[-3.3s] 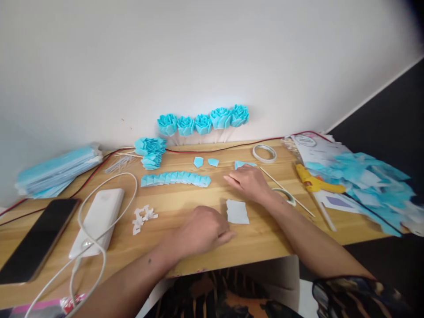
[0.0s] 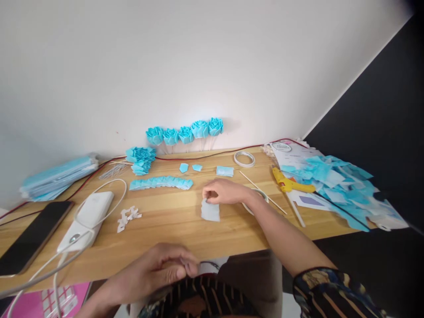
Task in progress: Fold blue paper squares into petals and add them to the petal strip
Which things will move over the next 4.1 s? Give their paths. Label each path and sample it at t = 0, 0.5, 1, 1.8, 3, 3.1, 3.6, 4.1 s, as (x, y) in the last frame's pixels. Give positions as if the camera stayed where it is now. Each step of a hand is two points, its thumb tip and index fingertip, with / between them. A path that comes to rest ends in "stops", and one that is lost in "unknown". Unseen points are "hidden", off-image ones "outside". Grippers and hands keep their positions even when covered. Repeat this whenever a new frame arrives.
white and blue paper square: (211, 210) (192, 183) (188, 186) (189, 187) (191, 183) (191, 183) (191, 182) (193, 186)
left hand: (185, 266)/(196, 264) (193, 183)/(193, 177) (188, 184)/(189, 180) (190, 187)/(189, 181) (188, 185)/(187, 175) (192, 188)/(193, 186) (189, 187)/(189, 196) (190, 188)/(189, 195)
right hand: (209, 199)/(207, 201) (201, 177)/(203, 178) (204, 187)/(193, 179) (197, 184)/(198, 184) (196, 186)/(191, 174) (196, 186)/(191, 174) (196, 186)/(192, 176) (195, 192)/(189, 177)

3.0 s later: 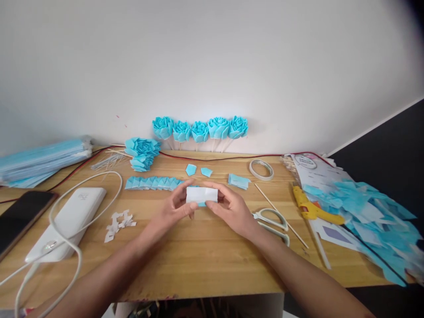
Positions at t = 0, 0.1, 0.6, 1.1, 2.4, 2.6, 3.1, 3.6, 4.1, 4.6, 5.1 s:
left hand: (199, 202)/(197, 183) (203, 206)/(202, 199) (199, 201)/(197, 212) (200, 204)/(197, 211) (199, 201)/(194, 213) (195, 198)/(193, 212) (199, 203)/(195, 215) (201, 203)/(194, 215) (201, 206)/(193, 217) (201, 205)/(195, 212) (200, 203)/(194, 212)
right hand: (207, 202)/(202, 185) (208, 202)/(203, 185) (207, 202)/(202, 186) (204, 209)/(199, 188) (205, 209)/(199, 185) (205, 210)/(199, 184) (205, 208)/(200, 183) (209, 201)/(204, 181) (203, 211)/(200, 183) (202, 214)/(198, 183) (204, 209)/(199, 182)

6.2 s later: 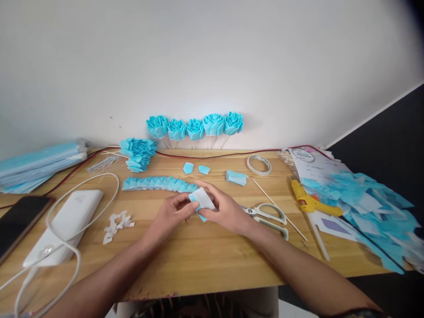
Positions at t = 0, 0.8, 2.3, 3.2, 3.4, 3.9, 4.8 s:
white and blue paper square: (201, 201) (193, 194) (192, 191) (188, 224) stops
white tape roll: (259, 164) (259, 164) (259, 164) (259, 164) (260, 165) (230, 181) (204, 202)
left hand: (199, 201)/(196, 208) (191, 193)/(192, 197) (194, 195)/(192, 201) (192, 204)/(194, 191) (191, 200)/(195, 191) (186, 195)/(192, 183) (185, 212)/(192, 222)
right hand: (200, 211)/(195, 182) (218, 198)/(207, 178) (201, 203)/(201, 202) (273, 156)/(268, 152) (266, 172)/(262, 171) (249, 178)/(244, 188) (224, 182)/(214, 203)

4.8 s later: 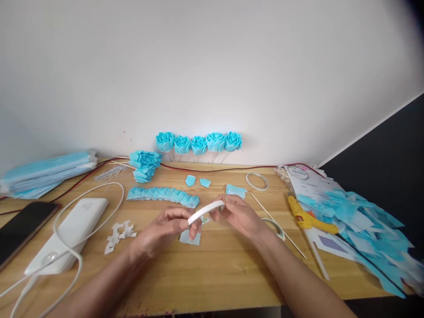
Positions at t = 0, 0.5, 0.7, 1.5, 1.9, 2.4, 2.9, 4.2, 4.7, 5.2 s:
white tape roll: (206, 213) (205, 220) (204, 222) (205, 215) (204, 222) (205, 223) (205, 224) (206, 216) stops
left hand: (189, 221)/(195, 232) (195, 225)/(197, 235) (195, 224)/(196, 232) (194, 220)/(200, 225) (198, 224)/(201, 231) (193, 226)/(195, 239) (196, 228)/(195, 237) (196, 222)/(199, 228) (197, 224)/(198, 232) (194, 221)/(198, 230)
right hand: (224, 195)/(215, 214) (218, 209)/(214, 223) (216, 210)/(214, 223) (219, 200)/(222, 218) (208, 214)/(207, 225) (221, 211)/(216, 230) (216, 218)/(212, 231) (215, 200)/(207, 206) (211, 208)/(206, 216) (212, 208)/(207, 215)

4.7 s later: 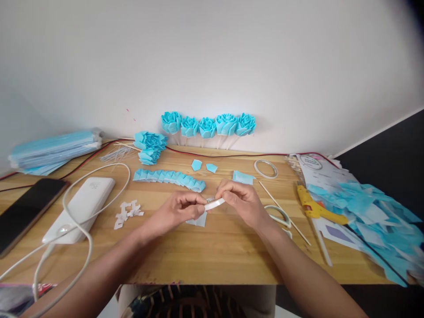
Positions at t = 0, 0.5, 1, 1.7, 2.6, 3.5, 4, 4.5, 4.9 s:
white tape roll: (214, 204) (214, 204) (214, 204) (210, 194) (206, 191) (203, 192) (202, 191) (206, 188) (201, 183)
white-handled scissors: (274, 217) (274, 217) (274, 217) (261, 217) (253, 220) (227, 210) (227, 209) (231, 209) (238, 214)
left hand: (206, 208)/(207, 216) (203, 205)/(206, 213) (206, 208)/(204, 216) (196, 198)/(196, 204) (194, 199)/(194, 202) (212, 218)/(204, 214) (211, 216)/(201, 213) (207, 208)/(213, 206) (200, 195)/(203, 198)
right hand: (222, 193)/(215, 200) (223, 193)/(216, 200) (222, 193)/(216, 201) (272, 226)/(259, 211) (254, 242)/(227, 214) (212, 215)/(214, 211) (213, 216)/(212, 203) (215, 214)/(215, 205) (237, 221)/(215, 198)

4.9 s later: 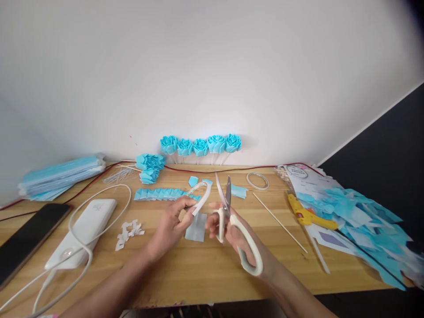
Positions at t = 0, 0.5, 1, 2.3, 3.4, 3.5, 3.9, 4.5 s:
white tape roll: (198, 197) (200, 194) (204, 197) (201, 201) (203, 199) (203, 198) (204, 196) (200, 215)
white-handled scissors: (229, 221) (228, 244) (223, 237) (225, 271) (219, 239) (219, 239) (224, 239) (220, 247)
left hand: (197, 208)/(200, 211) (192, 202)/(195, 208) (198, 209)/(200, 212) (191, 201)/(188, 211) (192, 207)/(192, 207) (193, 206)/(192, 207) (194, 210)/(197, 206) (189, 199)/(203, 216)
right hand: (229, 228)/(211, 210) (235, 254)/(207, 242) (227, 246)/(203, 239) (215, 287)/(201, 264) (228, 241)/(202, 247) (225, 241)/(201, 247) (229, 241)/(206, 248) (213, 256)/(205, 249)

